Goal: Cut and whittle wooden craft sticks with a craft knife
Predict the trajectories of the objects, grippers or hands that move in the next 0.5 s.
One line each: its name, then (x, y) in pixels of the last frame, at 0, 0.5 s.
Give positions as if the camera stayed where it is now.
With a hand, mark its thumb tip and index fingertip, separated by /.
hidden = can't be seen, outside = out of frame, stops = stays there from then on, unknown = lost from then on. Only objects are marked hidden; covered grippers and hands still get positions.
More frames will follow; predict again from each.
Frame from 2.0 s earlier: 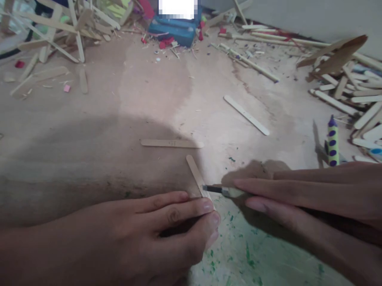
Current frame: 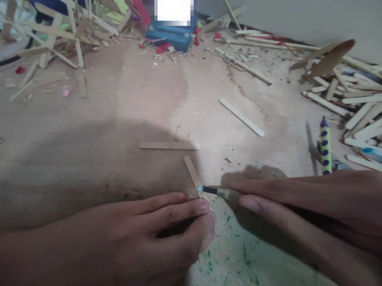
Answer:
wooden craft stick: (198, 184) (190, 183)
left hand: (180, 264)/(203, 241) (179, 257)/(190, 251)
right hand: (217, 213)/(207, 189) (247, 207)/(233, 187)

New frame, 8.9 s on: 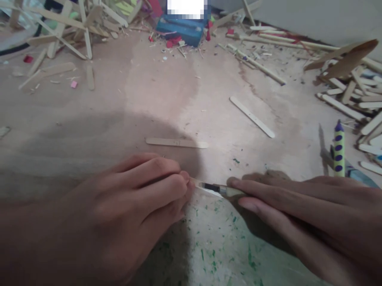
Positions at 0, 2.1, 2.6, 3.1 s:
left hand: (178, 203)/(181, 216) (185, 201)/(193, 195) (188, 206)/(191, 202) (180, 201)/(193, 201)

